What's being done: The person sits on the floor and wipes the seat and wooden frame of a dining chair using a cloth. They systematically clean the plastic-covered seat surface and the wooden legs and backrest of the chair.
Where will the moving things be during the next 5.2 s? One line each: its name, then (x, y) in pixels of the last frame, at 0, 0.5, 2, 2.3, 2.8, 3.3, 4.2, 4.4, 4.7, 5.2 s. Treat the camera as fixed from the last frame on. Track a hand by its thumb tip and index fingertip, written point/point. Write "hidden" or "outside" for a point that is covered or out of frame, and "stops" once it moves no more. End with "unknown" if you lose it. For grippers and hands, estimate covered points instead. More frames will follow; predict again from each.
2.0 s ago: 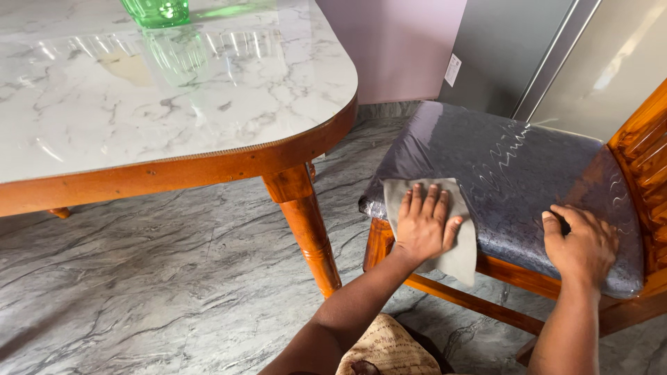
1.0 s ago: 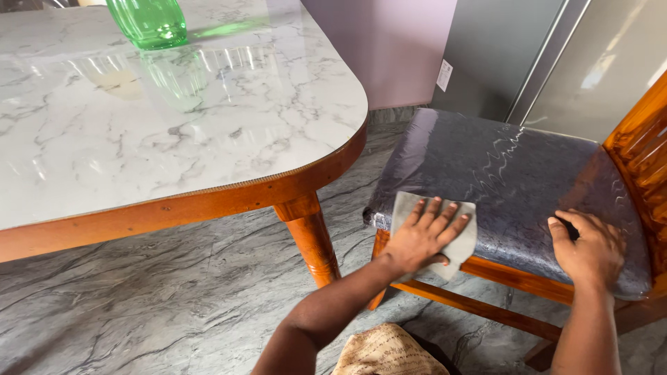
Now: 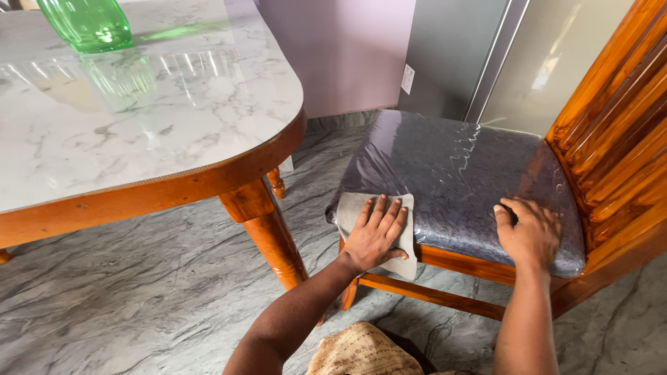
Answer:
light grey cleaning cloth: (378, 229) (421, 238) (489, 281) (413, 260) (503, 287) (478, 298) (425, 275) (400, 274) (395, 280) (477, 306)
left hand: (407, 259)/(404, 207) (454, 270)/(450, 213) (395, 233)/(393, 206) stops
right hand: (497, 207)/(504, 200) (500, 208)/(504, 206) (487, 273)/(510, 266) (415, 257)/(440, 255) (518, 289)/(505, 273) (480, 290)/(492, 286) (423, 269)/(430, 261) (385, 285)/(389, 271) (350, 278)/(364, 259) (443, 296)/(452, 284)

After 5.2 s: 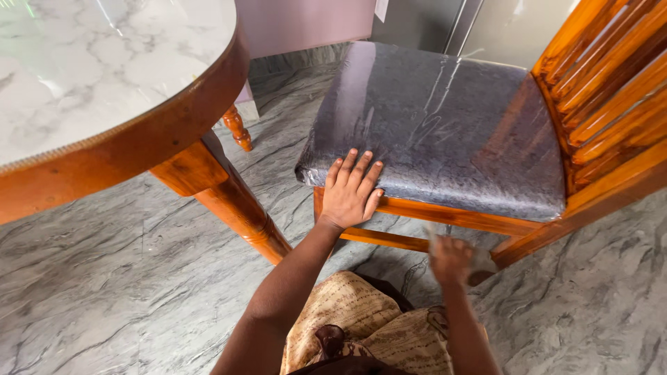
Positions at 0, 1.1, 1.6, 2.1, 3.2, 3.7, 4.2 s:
light grey cleaning cloth: (463, 254) (435, 246) (393, 244) (409, 237) (379, 237) (346, 202) (339, 247)
left hand: (380, 189)/(379, 162) (442, 260)/(438, 239) (395, 250)/(386, 226) (432, 255)/(427, 231) (361, 233)/(364, 226) (322, 187)/(308, 181) (316, 230)/(316, 227)
right hand: (430, 248)/(438, 235) (458, 240)/(459, 238) (460, 238)/(461, 235) (438, 232)/(438, 231) (438, 236)/(441, 235) (438, 238)/(440, 243) (435, 238)/(441, 243)

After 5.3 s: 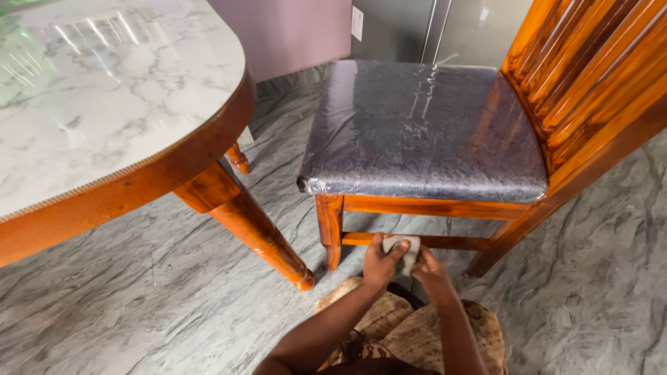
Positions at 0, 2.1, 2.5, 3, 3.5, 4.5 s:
light grey cleaning cloth: (403, 251) hidden (609, 147) (480, 265) (523, 235) (616, 179)
left hand: (403, 245)/(395, 244) (500, 163)/(493, 157) (498, 166)/(491, 159) (500, 162)/(493, 153) (498, 165)/(492, 158) (429, 183)/(417, 154)

